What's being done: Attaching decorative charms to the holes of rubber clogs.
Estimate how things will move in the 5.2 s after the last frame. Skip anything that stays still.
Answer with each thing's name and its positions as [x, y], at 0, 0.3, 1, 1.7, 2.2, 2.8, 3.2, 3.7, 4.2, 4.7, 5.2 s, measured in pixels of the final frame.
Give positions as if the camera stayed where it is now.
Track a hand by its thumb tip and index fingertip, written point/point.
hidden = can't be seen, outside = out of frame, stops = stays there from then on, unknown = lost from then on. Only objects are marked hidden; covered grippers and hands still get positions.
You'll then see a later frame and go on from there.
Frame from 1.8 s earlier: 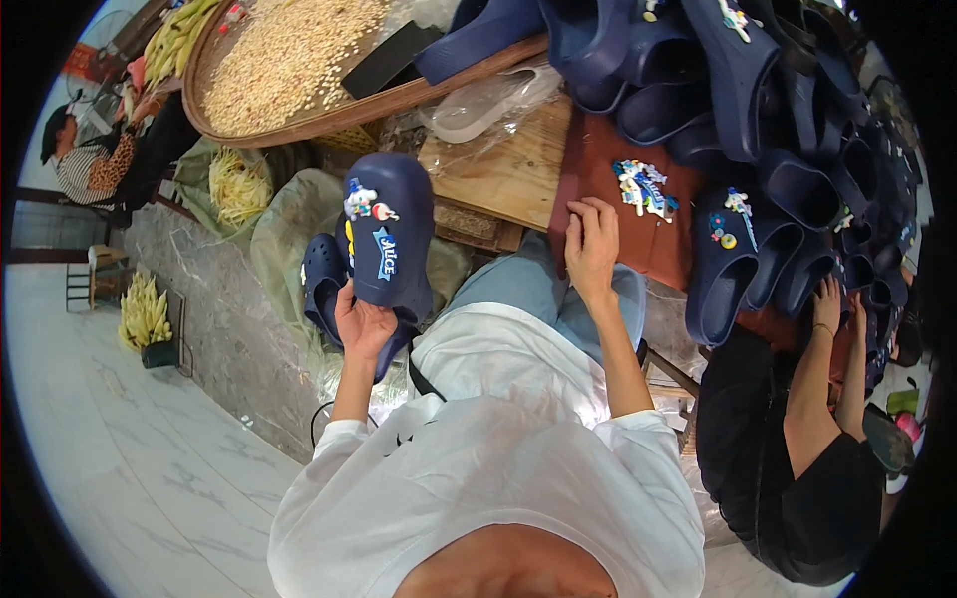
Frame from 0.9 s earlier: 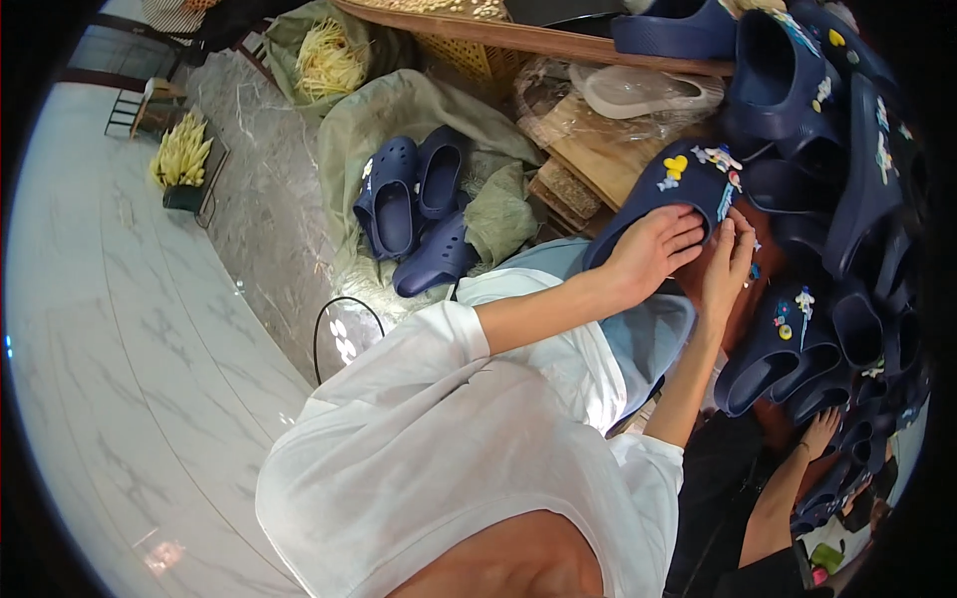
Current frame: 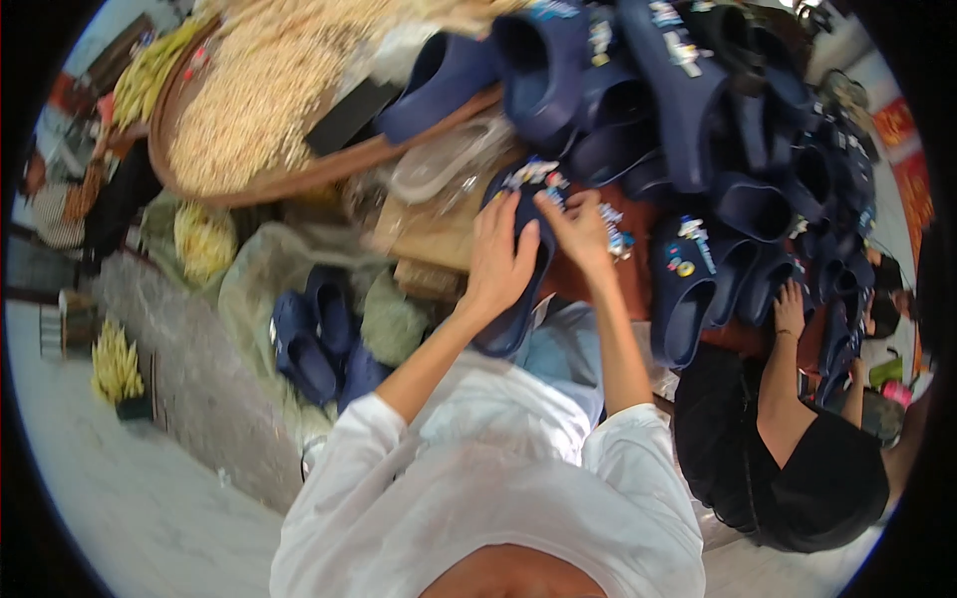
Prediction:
left hand: [530, 228]/[516, 196] [531, 238]/[524, 211] [510, 190]/[507, 167] [528, 194]/[521, 168] [527, 189]/[521, 163] [522, 185]/[517, 161] [524, 184]/[520, 160] [524, 186]/[512, 152] [522, 185]/[512, 158] [512, 178]/[509, 165] [496, 167]/[508, 153]
right hand: [543, 199]/[571, 205] [548, 202]/[567, 205] [548, 187]/[576, 176] [545, 182]/[562, 173] [542, 180]/[563, 178] [548, 175]/[558, 185] [580, 190]/[588, 187] [527, 178]/[538, 157] [530, 171]/[542, 159] [582, 203]/[592, 193] [499, 236]/[513, 218]

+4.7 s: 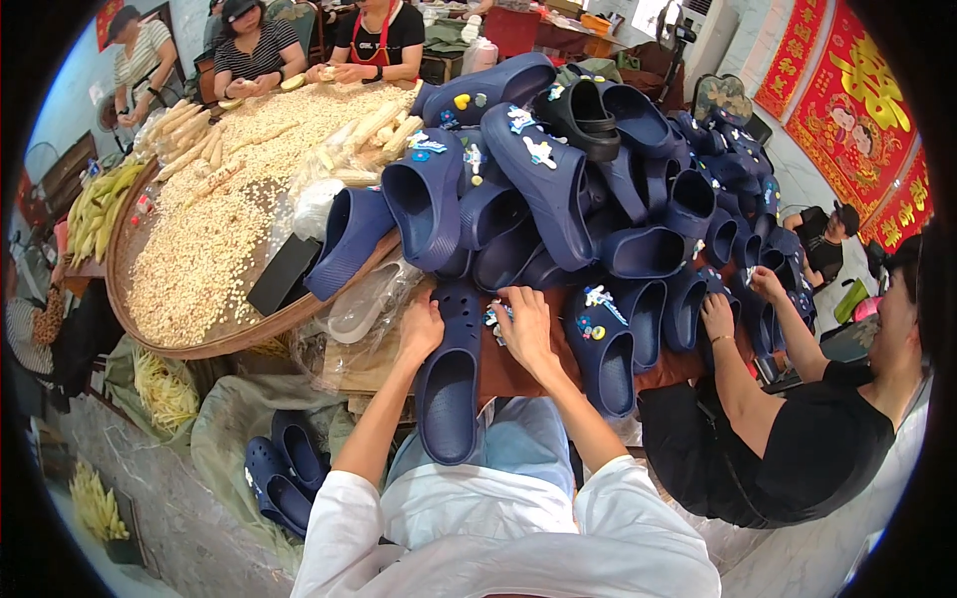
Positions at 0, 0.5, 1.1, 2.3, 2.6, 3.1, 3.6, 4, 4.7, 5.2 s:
navy rubber clog: [449, 371] [450, 371] [444, 371] [443, 375] [443, 375] [442, 369] [416, 374] [402, 393] stops
yellow heart charm: hidden hidden [418, 335] [423, 334] [420, 333] [418, 339] [410, 355] [428, 362] [436, 357] [431, 352]
small round yellow charm: hidden hidden [421, 348] [425, 344] [425, 342] [421, 349] [411, 370] [430, 378] [438, 373] [432, 370]
small pale blue charm: hidden hidden [420, 360] hidden hidden [420, 362] [409, 384] [428, 393] [440, 383] [488, 340]
left hand: [434, 300]/[429, 290] [419, 294]/[426, 279] [534, 321]/[537, 313] [428, 353]/[416, 338] [423, 354]/[421, 341] [438, 404]/[448, 388] [396, 389]/[413, 377] [396, 405]/[412, 388] [405, 401]/[410, 384] [399, 395]/[407, 377]
right hand: [496, 306]/[503, 295] [430, 353]/[438, 335] [465, 383]/[479, 350] [444, 373]/[432, 359] [441, 374]/[430, 359] [463, 365]/[455, 349] [438, 404]/[445, 389] [413, 403]/[448, 393] [437, 388]/[447, 382] [485, 345]/[489, 337]

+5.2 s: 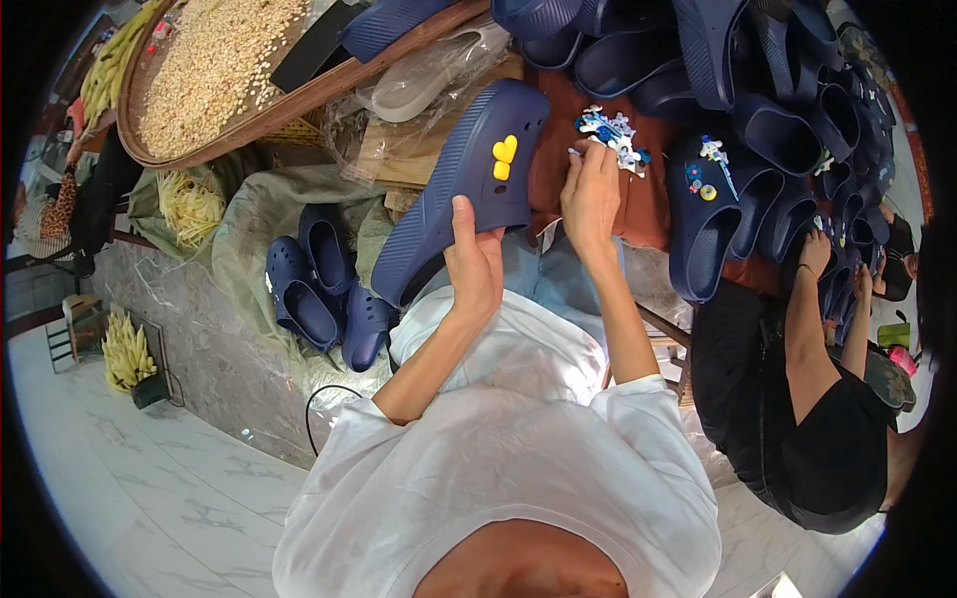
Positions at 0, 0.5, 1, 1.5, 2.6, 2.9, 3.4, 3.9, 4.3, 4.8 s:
navy rubber clog: [461, 188] [472, 192] [476, 194] [479, 194] [471, 189] [469, 181] [464, 179] [449, 180] [425, 204] [289, 274]
yellow heart charm: [505, 148] [516, 149] [527, 153] [534, 154] [516, 143] [521, 138] [559, 140] [588, 143] stops
small round yellow charm: [501, 170] [514, 168] hidden hidden hidden hidden hidden [570, 158] stops
left hand: [452, 197]/[466, 175] [467, 206]/[477, 182] [474, 209]/[485, 187] [478, 210]/[497, 185] [490, 194]/[487, 168] [483, 181]/[489, 157] [471, 177]/[490, 153] [448, 187]/[462, 165] [411, 212]/[423, 183] [268, 301]/[277, 279]
right hand: [572, 156]/[579, 148] [500, 173]/[535, 178] [524, 168]/[535, 170] [537, 164]/[543, 171] [499, 156]/[542, 129] [505, 143]/[531, 132] [531, 135]/[536, 125] [605, 141]/[601, 136] [590, 144]/[594, 128] [566, 177]/[567, 163]

